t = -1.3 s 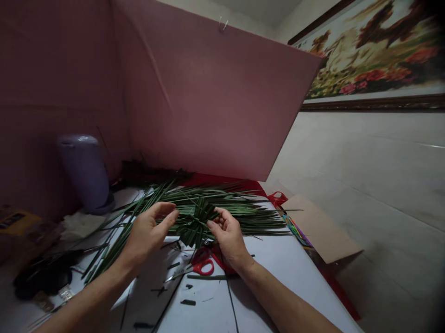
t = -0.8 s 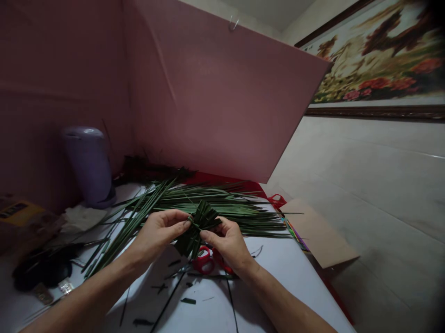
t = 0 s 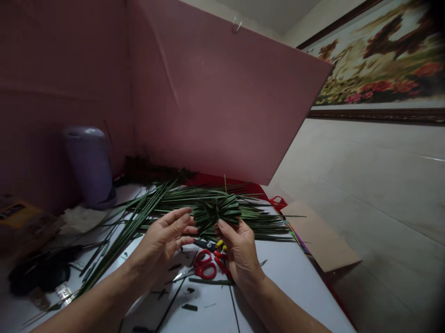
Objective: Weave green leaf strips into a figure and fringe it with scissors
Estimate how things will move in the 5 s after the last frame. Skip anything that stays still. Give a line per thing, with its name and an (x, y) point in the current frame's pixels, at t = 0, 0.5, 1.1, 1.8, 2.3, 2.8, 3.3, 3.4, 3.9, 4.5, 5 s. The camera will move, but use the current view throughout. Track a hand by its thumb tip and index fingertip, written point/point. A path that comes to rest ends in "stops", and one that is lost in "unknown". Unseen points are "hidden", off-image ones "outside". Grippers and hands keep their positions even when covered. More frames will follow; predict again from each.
woven green leaf figure: (216, 212) (194, 224) (193, 222) (202, 222) (204, 224) (202, 223) (202, 223) (202, 223) (198, 224) (201, 225) (196, 234)
white tissue: (84, 219) (84, 219) (84, 219) (84, 219) (84, 219) (84, 219) (84, 219) (84, 219) (84, 219) (84, 219) (123, 215)
left hand: (191, 215)/(192, 209) (193, 222)/(192, 223) (191, 220)/(190, 220) (200, 232)/(202, 220) (197, 227)/(198, 227) (197, 225)/(195, 222) (195, 223)/(193, 221) (195, 224)/(193, 222) (198, 228)/(193, 225) (175, 206)/(178, 209) unknown
right hand: (220, 220)/(222, 216) (200, 237)/(203, 242) (200, 236)/(202, 240) (207, 230)/(205, 230) (207, 232)/(205, 234) (212, 225)/(209, 233) (210, 228)/(208, 234) (210, 227)/(208, 234) (210, 225)/(206, 237) (215, 222)/(217, 238) (215, 223)/(213, 234)

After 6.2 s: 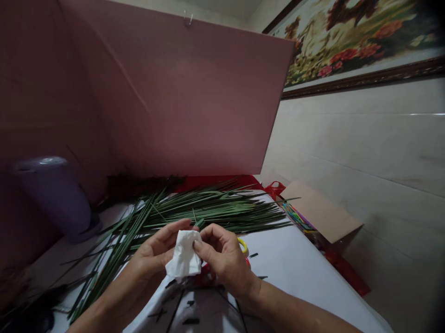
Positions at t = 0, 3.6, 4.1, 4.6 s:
white tissue: (185, 255) (79, 233) (54, 268) (54, 268)
left hand: (186, 248)/(189, 222) (92, 230)/(90, 235) (154, 230)/(152, 231) unknown
right hand: (195, 243)/(198, 248) (187, 262)/(184, 264) unknown

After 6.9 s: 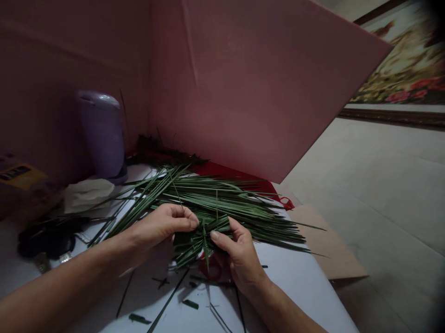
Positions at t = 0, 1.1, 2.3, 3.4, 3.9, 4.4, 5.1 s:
woven green leaf figure: (202, 238) (202, 248) (202, 244) (203, 246) (203, 250) (202, 246) (204, 230)
left hand: (200, 224)/(197, 224) (205, 233)/(201, 234) (206, 229)/(201, 225) (208, 233)/(207, 228) (210, 237)/(207, 237) (207, 232)/(205, 230) (204, 219)/(199, 216)
right hand: (212, 233)/(210, 222) (208, 235)/(208, 232) (211, 231)/(212, 229) (212, 227)/(214, 232) (212, 231)/(213, 238) (211, 230)/(212, 229) (209, 231)/(207, 225)

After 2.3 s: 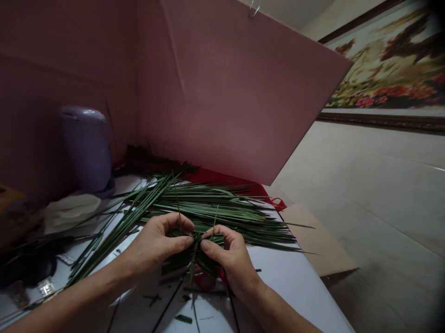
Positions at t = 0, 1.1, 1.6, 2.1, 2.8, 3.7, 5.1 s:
woven green leaf figure: (194, 254) (196, 256) (196, 261) (195, 257) (196, 240) (187, 229) (194, 229)
left hand: (197, 239)/(192, 235) (200, 243)/(199, 238) (202, 246)/(199, 246) (199, 241)/(197, 240) (195, 228)/(190, 226) (191, 224)/(183, 215) (193, 232)/(192, 228)
right hand: (202, 241)/(204, 238) (203, 236)/(206, 241) (204, 240)/(206, 247) (203, 239)/(204, 238) (201, 240)/(199, 235) (202, 239)/(199, 246) (216, 224)/(213, 231)

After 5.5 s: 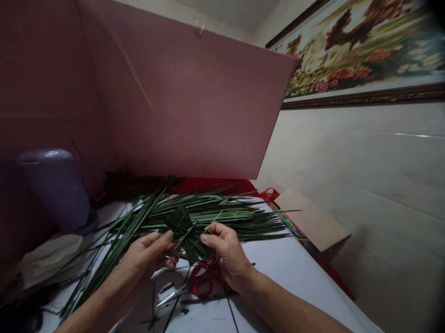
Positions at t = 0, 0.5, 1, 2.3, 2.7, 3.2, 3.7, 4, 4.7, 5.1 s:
woven green leaf figure: (188, 234) (204, 213) (194, 219) (185, 245) (183, 248) (184, 251) (183, 252) (172, 260) (175, 274) (180, 266)
left hand: (177, 236)/(179, 242) (157, 227)/(162, 224) (175, 237)/(182, 226) (174, 239)/(175, 239) (172, 242)/(172, 236) (173, 244)/(174, 238) (174, 235)/(178, 236) (173, 239)/(174, 248) (182, 258)/(186, 253) (183, 255)/(184, 247)
right hand: (201, 237)/(207, 236) (216, 221)/(217, 222) (205, 233)/(209, 227) (188, 251)/(190, 246) (187, 255)/(186, 246) (189, 253)/(186, 249) (185, 266)/(183, 256) (206, 224)/(201, 224) (187, 242)/(186, 247) (191, 229)/(190, 234)

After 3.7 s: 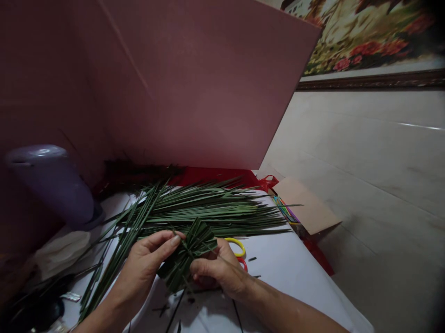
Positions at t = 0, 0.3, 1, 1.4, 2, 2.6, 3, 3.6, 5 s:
woven green leaf figure: (188, 253) (178, 260) (182, 273) (187, 267) (180, 246) (175, 244) (177, 246) (172, 249) (176, 248)
large scissors with red and yellow handles: (231, 255) (231, 255) (231, 255) (224, 257) (217, 258) (250, 238) (225, 250) (224, 256) (224, 256)
left hand: (179, 237)/(183, 236) (179, 240)/(180, 247) (188, 258)/(191, 252) (189, 255)/(189, 246) (177, 239)/(177, 231) (171, 239)/(171, 228) (174, 242)/(175, 232) (174, 247)/(178, 237) (174, 251)/(179, 238)
right hand: (192, 268)/(189, 256) (210, 225)/(205, 224) (192, 243)/(191, 249) (196, 230)/(195, 235) (238, 271)/(222, 260) (253, 253)/(239, 228) (229, 274)/(222, 248) (225, 268)/(227, 257) (224, 269)/(228, 257)

